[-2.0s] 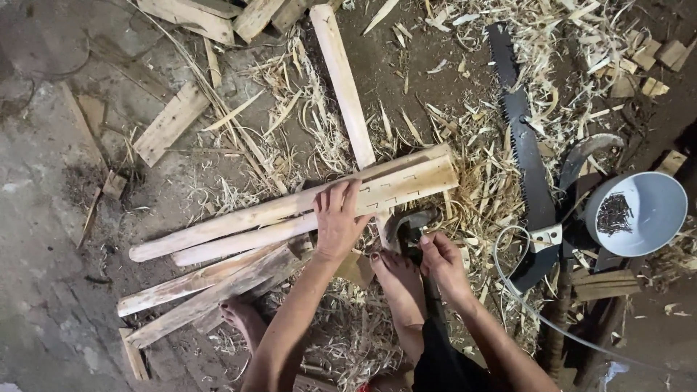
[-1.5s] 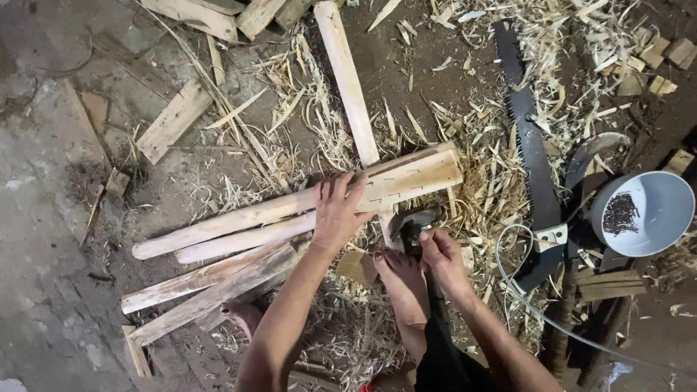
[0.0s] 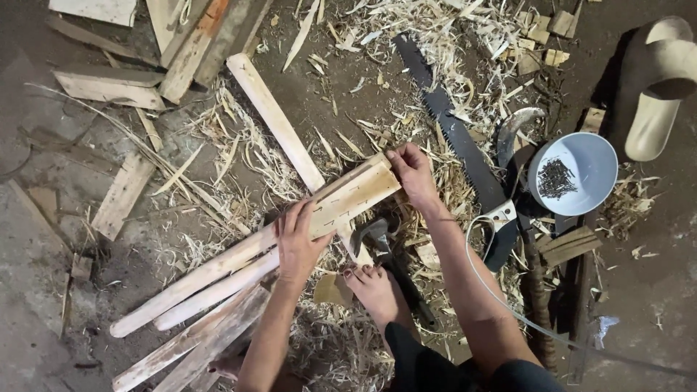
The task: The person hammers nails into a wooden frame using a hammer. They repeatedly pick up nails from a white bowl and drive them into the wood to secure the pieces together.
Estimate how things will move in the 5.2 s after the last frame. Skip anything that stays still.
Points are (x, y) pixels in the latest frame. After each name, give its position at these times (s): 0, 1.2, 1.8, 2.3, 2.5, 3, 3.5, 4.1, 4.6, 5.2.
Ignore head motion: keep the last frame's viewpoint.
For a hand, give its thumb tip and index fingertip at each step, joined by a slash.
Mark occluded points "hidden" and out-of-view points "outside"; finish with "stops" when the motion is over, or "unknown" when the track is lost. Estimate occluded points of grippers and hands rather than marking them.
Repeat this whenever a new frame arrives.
claw hammer with black handle: (394, 267) (394, 267) (394, 267) (394, 267) (394, 267) (387, 252) (397, 262) (402, 262) (359, 246) (336, 241)
left hand: (336, 231)/(318, 202) (334, 230)/(314, 202) (346, 243)/(332, 223) (329, 251)/(330, 247) (300, 233)/(301, 227) (294, 211)/(295, 212) (294, 212)/(297, 213) (296, 212)/(298, 210) (293, 214)/(296, 212) (292, 217)/(294, 213)
right hand: (387, 153)/(390, 160) (409, 152)/(407, 163) (366, 240)/(363, 247) (356, 254)/(355, 261) (379, 263)/(384, 257) (379, 269)/(396, 260) (388, 257)/(396, 266) (390, 279)/(399, 282) (347, 262)/(361, 271) (319, 258)/(337, 255)

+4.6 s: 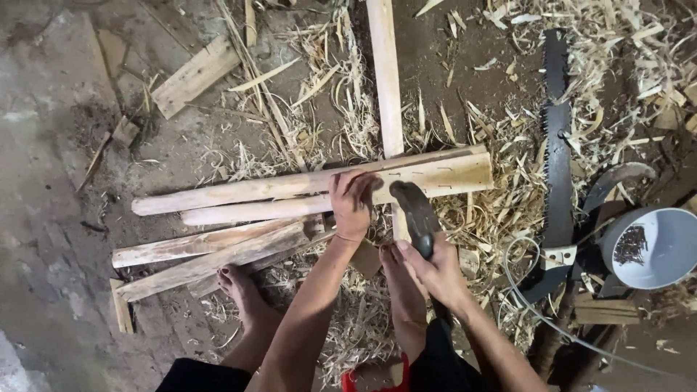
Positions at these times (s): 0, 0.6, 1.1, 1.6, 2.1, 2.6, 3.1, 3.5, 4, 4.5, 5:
claw hammer with black handle: (425, 237) (407, 224) (412, 226) (408, 224) (412, 224) (418, 224) (410, 223) (410, 224) (422, 223) (418, 222) (413, 223)
right hand: (406, 248)/(416, 262) (383, 234)/(399, 238) (390, 236)/(405, 236) (388, 236)/(404, 235) (386, 234)/(405, 235) (393, 232)/(412, 237) (390, 234)/(408, 237) (383, 232)/(402, 238) (395, 230)/(412, 234) (395, 234)/(415, 241) (390, 229)/(409, 236)

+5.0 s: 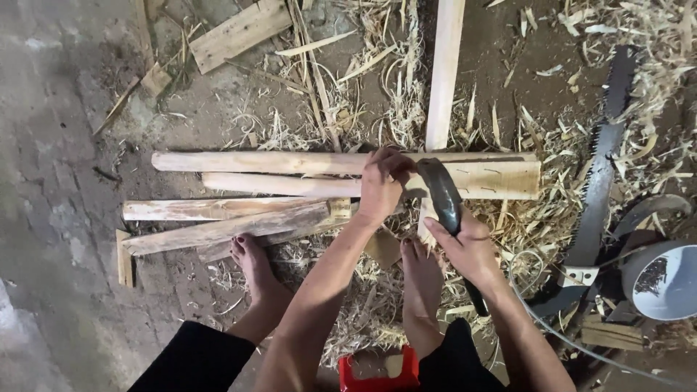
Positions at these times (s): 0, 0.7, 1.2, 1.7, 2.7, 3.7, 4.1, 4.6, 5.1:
claw hammer with black handle: (450, 219) (453, 221) (458, 220) (484, 257) (465, 224) stops
left hand: (415, 170)/(417, 167) (412, 168)/(415, 167) (409, 174)/(411, 161) (387, 204)/(386, 149) (378, 206)/(374, 152) (414, 199)/(414, 147) (434, 205)/(421, 149) (411, 174)/(412, 155) (417, 162)/(417, 154)
right hand: (425, 222)/(443, 232) (426, 224)/(445, 232) (430, 221)/(445, 232) (459, 257)/(468, 272) (436, 231)/(452, 239) (442, 221)/(455, 230) (447, 213)/(458, 223) (443, 215)/(456, 224) (438, 218)/(455, 228)

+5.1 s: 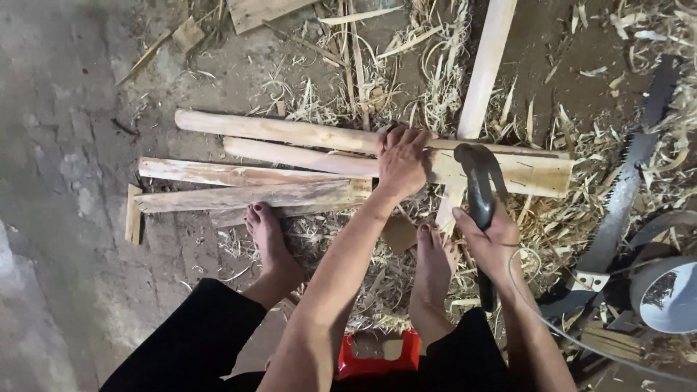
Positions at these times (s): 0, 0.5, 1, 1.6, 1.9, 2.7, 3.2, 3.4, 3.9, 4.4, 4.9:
claw hammer with black handle: (481, 212) (476, 210) (479, 209) (466, 205) (477, 211) (461, 265) (475, 266) (478, 261) (476, 254) (477, 238) (475, 236)
left hand: (438, 147)/(438, 139) (435, 148)/(434, 138) (438, 149)/(436, 140) (433, 147)/(436, 135) (436, 146)/(439, 135) (445, 260)/(450, 252) (434, 214)/(436, 212) (440, 181)/(441, 178) (445, 172)/(447, 172) (442, 179)/(442, 177) (443, 179)/(443, 177)
right hand: (455, 206)/(471, 217) (451, 212)/(466, 218) (452, 207)/(468, 214) (445, 208)/(461, 213) (452, 211)/(464, 222) (444, 281)/(442, 260) (455, 280)/(453, 249) (459, 270)/(463, 261) (456, 259)/(465, 261) (459, 237)/(466, 258) (457, 235)/(463, 263)

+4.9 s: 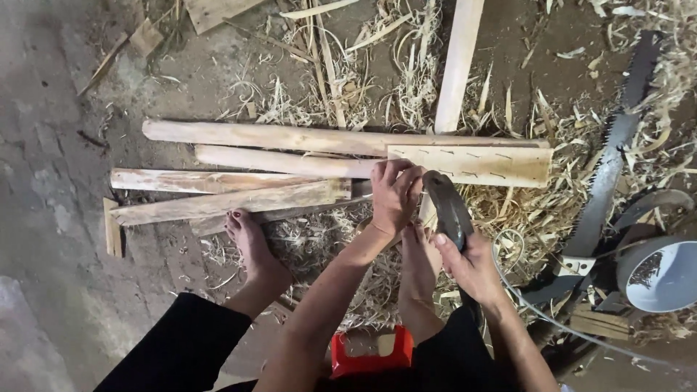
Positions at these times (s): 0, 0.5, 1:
right hand: (437, 232)/(445, 260) (438, 225)/(448, 263) (447, 220)/(454, 256)

